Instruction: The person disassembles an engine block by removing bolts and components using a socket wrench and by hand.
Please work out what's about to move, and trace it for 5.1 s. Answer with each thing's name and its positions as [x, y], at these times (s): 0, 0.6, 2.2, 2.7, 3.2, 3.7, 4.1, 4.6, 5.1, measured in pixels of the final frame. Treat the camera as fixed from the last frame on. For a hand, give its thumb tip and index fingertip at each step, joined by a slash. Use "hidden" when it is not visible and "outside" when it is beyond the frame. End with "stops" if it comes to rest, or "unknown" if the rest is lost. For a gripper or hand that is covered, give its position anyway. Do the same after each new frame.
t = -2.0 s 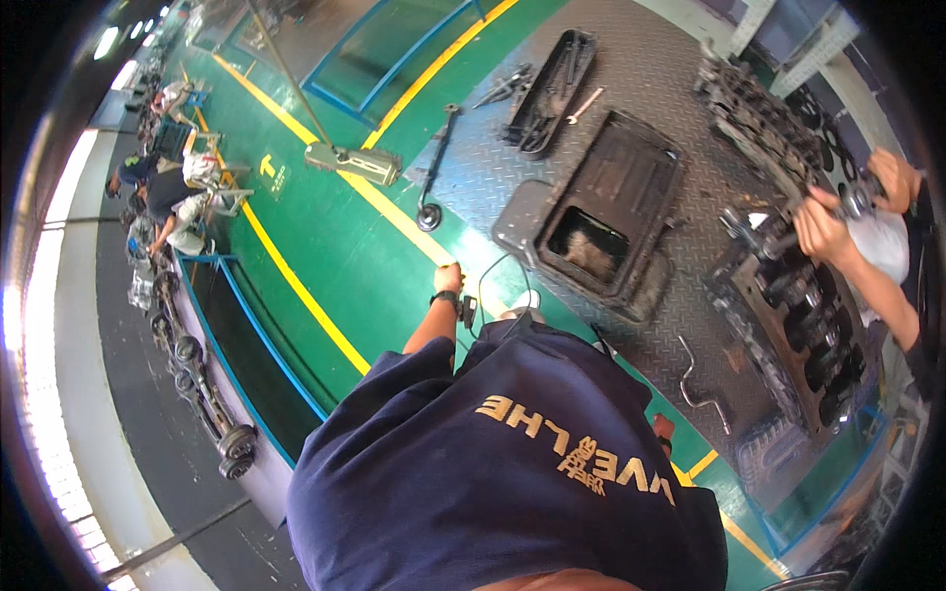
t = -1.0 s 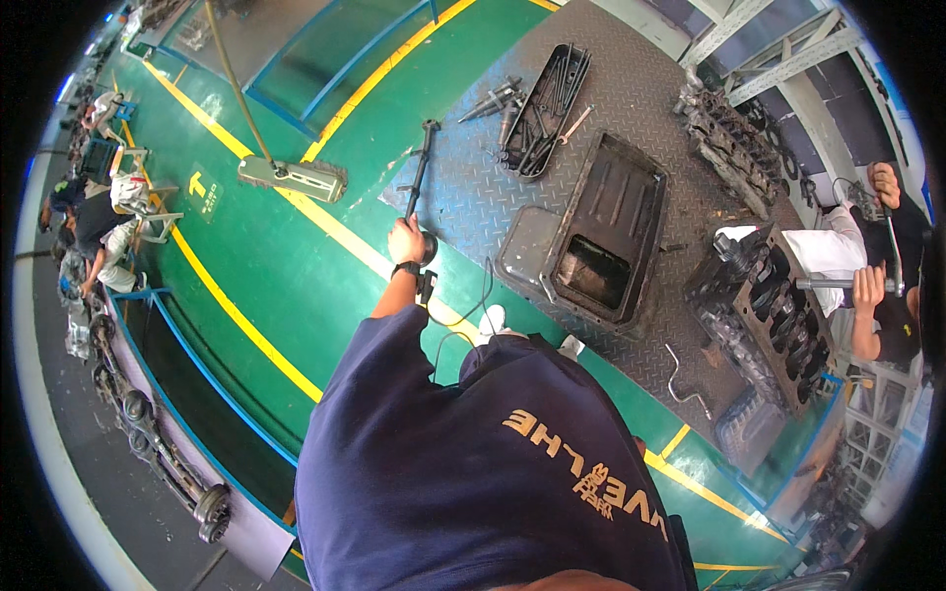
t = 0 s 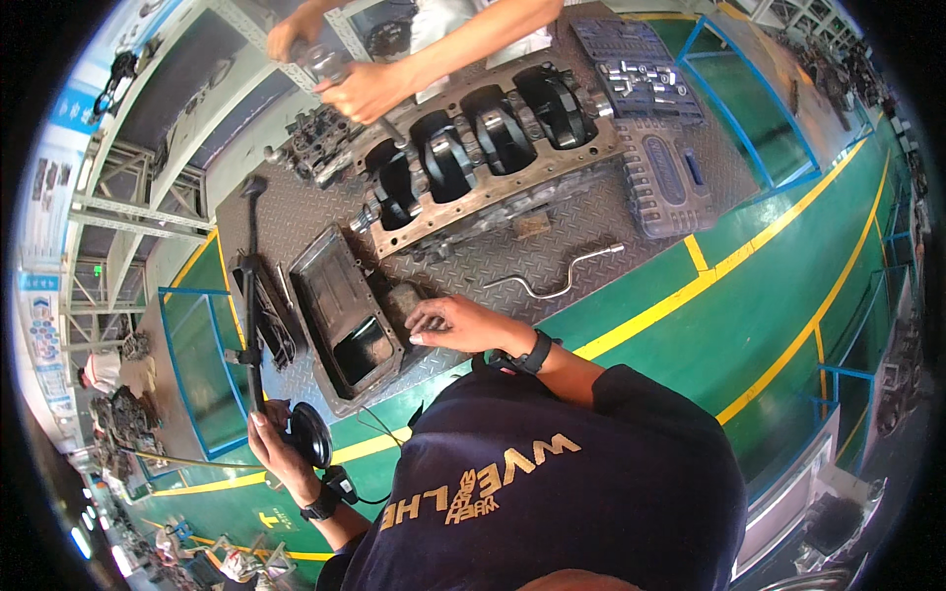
black oil pickup tube with round strainer: [253, 332] [489, 280] [401, 250] [418, 272] [399, 253] [359, 229] [366, 235] [418, 253] [386, 266]
left hand: [253, 413]/[277, 415] [430, 352]/[412, 357] [325, 305]/[325, 255] [318, 294]/[345, 279] [307, 301]/[324, 286] [252, 295]/[279, 281] [231, 295]/[281, 263] [275, 352]/[246, 277] [299, 325]/[280, 306]
right hand: [417, 342]/[411, 327] [542, 245]/[507, 224] [425, 258]/[399, 239] [439, 284]/[414, 267] [396, 267]/[374, 248] [538, 144]/[532, 132] [563, 136]/[532, 127] [666, 153]/[646, 124] [712, 206]/[695, 172]

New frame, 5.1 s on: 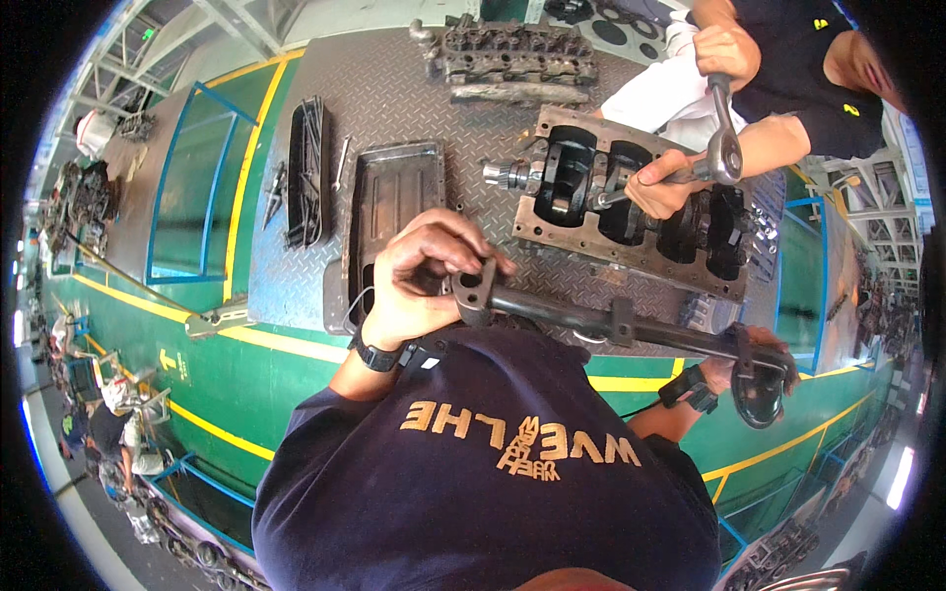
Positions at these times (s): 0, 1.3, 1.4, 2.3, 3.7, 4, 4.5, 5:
black oil pickup tube with round strainer: [628, 327] [628, 338] [628, 338] [612, 265] [634, 181] [629, 170] [637, 171] [628, 179]
left hand: [487, 310]/[474, 270] [479, 324]/[467, 280] [472, 313]/[470, 282] [463, 245]/[456, 220] [538, 117]/[539, 115] [534, 107]/[536, 109] [532, 118]/[536, 120] [540, 124]/[534, 115]
right hand: [782, 409]/[788, 383] [773, 427]/[787, 405] [774, 426]/[787, 403] [781, 348]/[763, 295] [720, 243]/[727, 239] [724, 229]/[727, 222] [739, 220]/[737, 215] [719, 236]/[727, 230]

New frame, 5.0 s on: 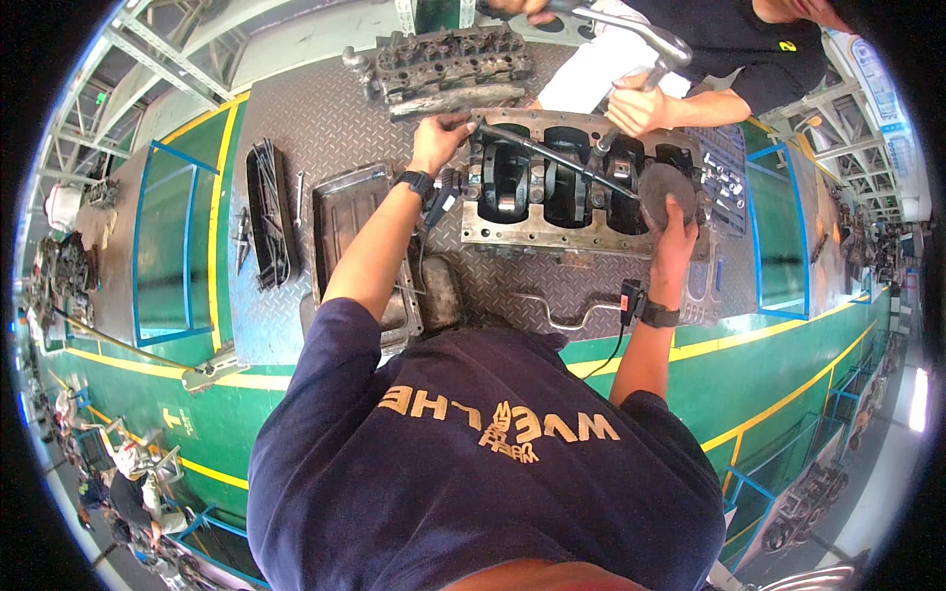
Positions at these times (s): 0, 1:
right hand: [669, 199]/[679, 191] [661, 224]/[661, 218]

